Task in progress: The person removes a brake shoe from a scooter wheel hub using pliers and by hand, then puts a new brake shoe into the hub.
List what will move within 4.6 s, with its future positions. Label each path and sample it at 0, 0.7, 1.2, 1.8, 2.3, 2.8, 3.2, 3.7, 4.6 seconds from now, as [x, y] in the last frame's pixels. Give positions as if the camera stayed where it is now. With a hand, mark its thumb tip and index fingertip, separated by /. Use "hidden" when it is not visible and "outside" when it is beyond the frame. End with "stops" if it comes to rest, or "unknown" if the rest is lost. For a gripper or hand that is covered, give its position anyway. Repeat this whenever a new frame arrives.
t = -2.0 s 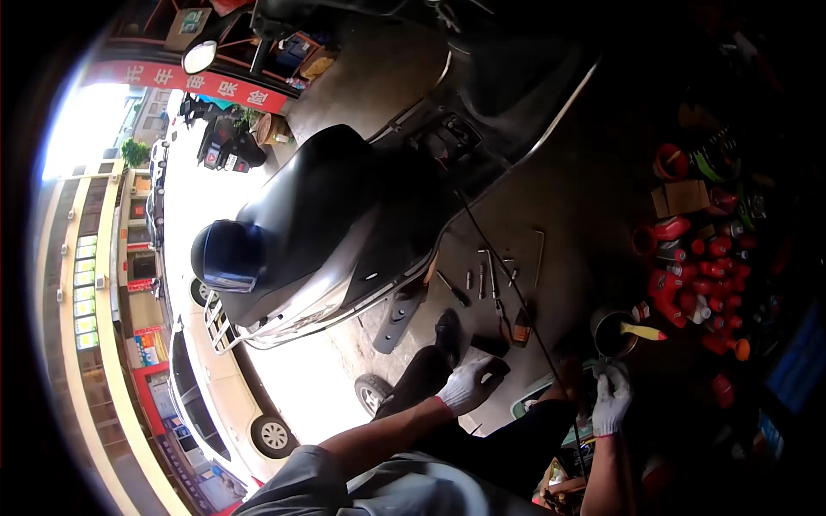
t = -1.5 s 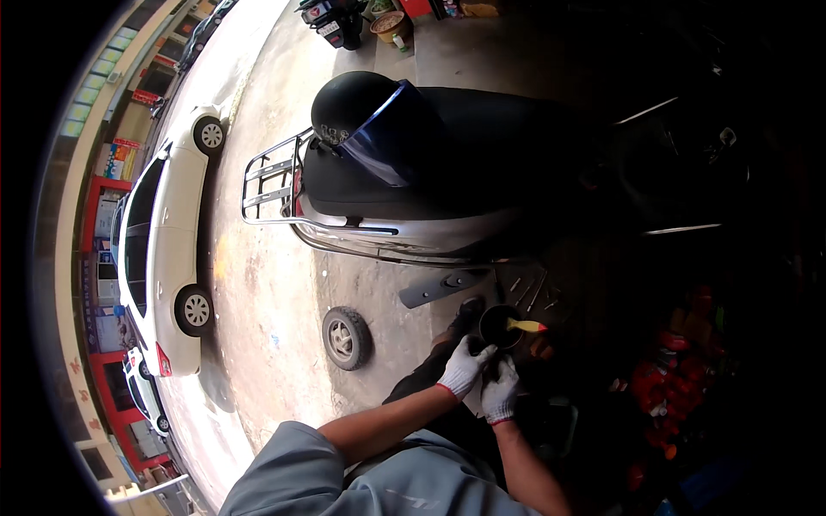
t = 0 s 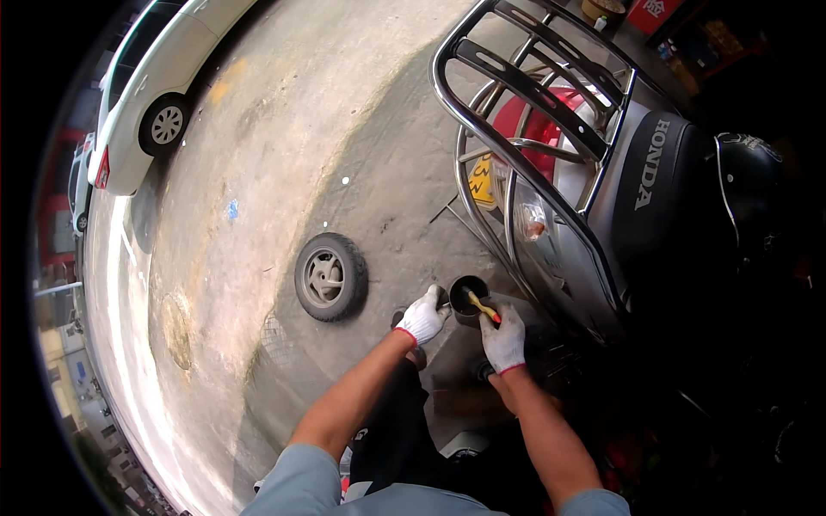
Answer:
dark metal cup: [469, 297] [522, 226] [530, 212] [549, 202] [558, 203] [553, 203] [558, 205] stops
yellow brush with red tip: [481, 306] [530, 236] [541, 235] [582, 231] hidden hidden hidden hidden hidden
left hand: [449, 308]/[441, 296] [507, 224]/[506, 214] [515, 217]/[513, 208] [539, 200]/[536, 190] [548, 198]/[548, 195] stops
right hand: [486, 316]/[491, 304] [544, 231]/[544, 236] [550, 246]/[553, 239] [590, 234]/[593, 231] [610, 232]/[613, 230] [611, 230]/[614, 229] [622, 235]/[627, 235] stops

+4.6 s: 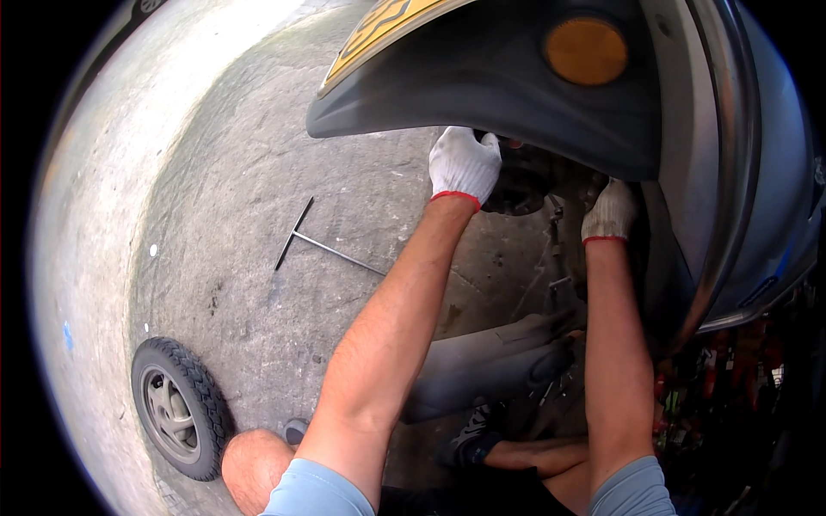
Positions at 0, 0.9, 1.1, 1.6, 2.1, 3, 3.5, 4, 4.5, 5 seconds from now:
dark metal cup: [506, 141] [500, 142] [495, 141] [496, 149] [398, 173] outside outside hidden hidden hidden
yellow brush with red tip: hidden hidden hidden [535, 160] [391, 180] outside outside hidden hidden hidden
left hand: [489, 136]/[479, 137] [485, 141]/[476, 137] [483, 140]/[471, 136] [474, 142]/[457, 128] [360, 167]/[364, 178] outside outside [115, 436]/[115, 427] [223, 270]/[226, 267] [282, 275]/[278, 271]
right hand: [612, 165]/[608, 164] [592, 151]/[585, 147] [585, 159]/[585, 156] [553, 170]/[561, 163] [520, 273]/[516, 245] [532, 344]/[523, 316] [551, 353]/[540, 334] [600, 377]/[587, 361] [507, 433]/[515, 429] [520, 449]/[527, 445]

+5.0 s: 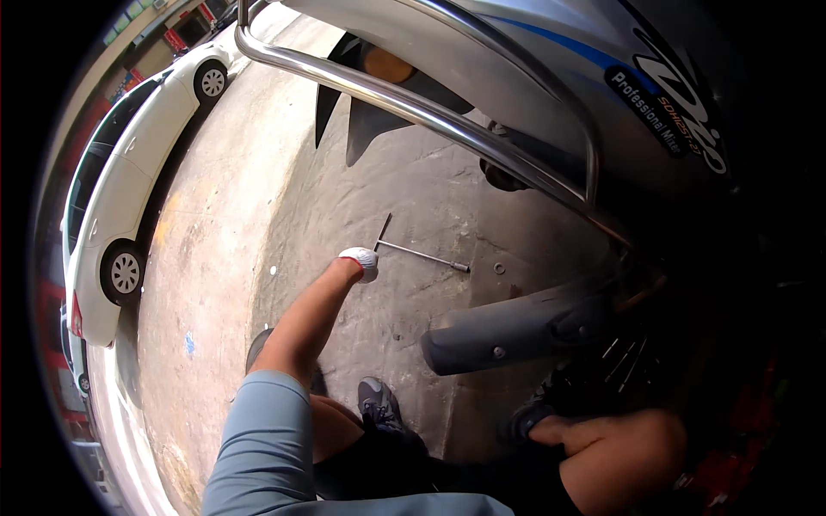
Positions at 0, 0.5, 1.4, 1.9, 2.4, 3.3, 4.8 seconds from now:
T-handle socket wrench: [421, 254] [436, 262] [430, 258] [430, 255] [416, 211] [358, 144] [399, 187]
red-handled pliers: hidden [694, 375] [541, 162] [547, 160] [541, 150] [537, 143] [552, 149]
left hand: [369, 270]/[368, 269] [387, 245]/[387, 247] [381, 240]/[380, 237] [385, 222]/[386, 234] [361, 200]/[365, 212] [359, 155]/[370, 162] [397, 155]/[404, 166]
right hand: [600, 446]/[611, 443] [682, 392]/[690, 376] [543, 171]/[542, 175] [544, 165]/[547, 165] [535, 154]/[543, 161] [534, 161]/[533, 169] [543, 167]/[550, 182]

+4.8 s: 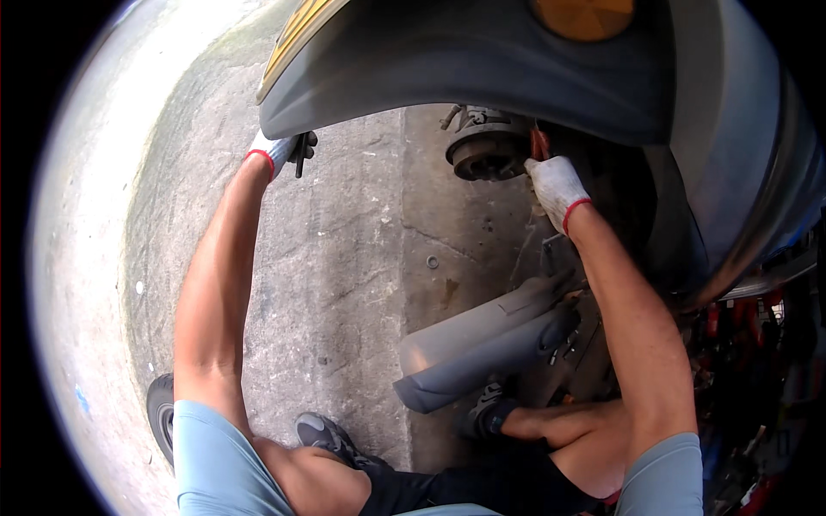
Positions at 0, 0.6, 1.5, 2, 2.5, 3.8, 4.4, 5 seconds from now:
T-handle socket wrench: [301, 157] [304, 160] [310, 163] [304, 152] [317, 151] [306, 161] stops
left hand: [311, 113]/[317, 129] [313, 113]/[309, 103] [309, 103]/[316, 122] [323, 130]/[318, 115] [292, 107]/[307, 113] [309, 107]/[317, 118] [307, 110]/[315, 124] [298, 110]/[308, 127]

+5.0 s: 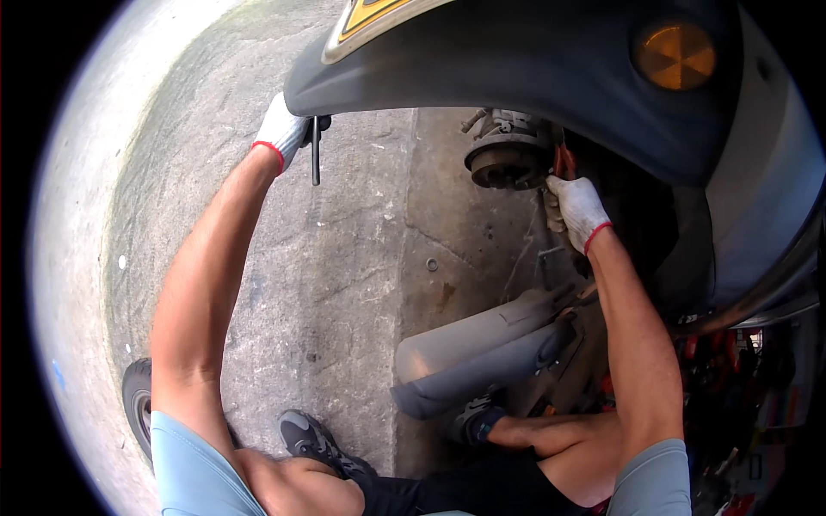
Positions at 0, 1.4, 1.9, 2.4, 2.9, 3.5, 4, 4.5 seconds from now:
T-handle socket wrench: [315, 148] [306, 140] [316, 148] [303, 136] [318, 148] [304, 136] [304, 127] [307, 120]
left hand: [316, 91]/[324, 111] [312, 105]/[311, 108] [319, 92]/[326, 109] [311, 124]/[319, 112] [329, 97]/[326, 118] [296, 108]/[309, 81] [321, 109]/[320, 96] [318, 120]/[315, 122]

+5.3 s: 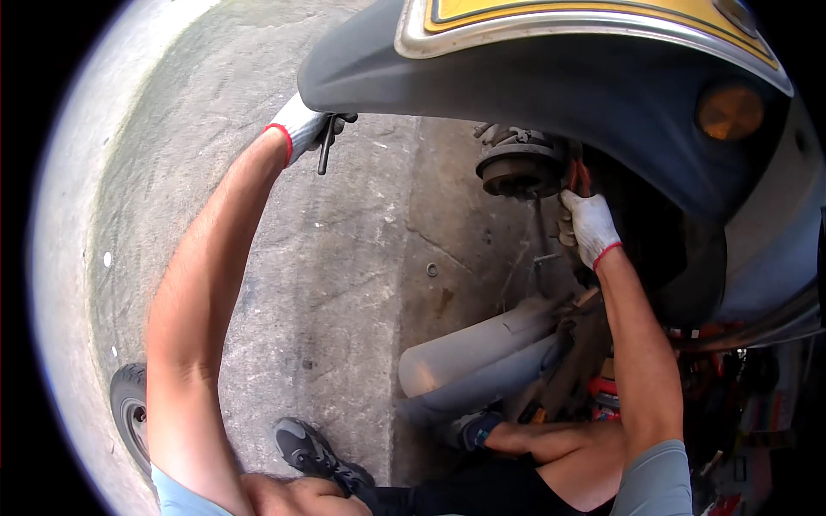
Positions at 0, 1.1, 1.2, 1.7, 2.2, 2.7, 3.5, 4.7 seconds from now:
T-handle socket wrench: [325, 144] [319, 144] [314, 134] [325, 153] [319, 141] [330, 162] [335, 144] [325, 143]
left hand: [343, 96]/[339, 109] [336, 98]/[334, 120] [334, 104]/[329, 103] [338, 99]/[336, 116] [325, 117]/[331, 100] [338, 99]/[335, 124] [330, 96]/[330, 100] [336, 77]/[333, 95]

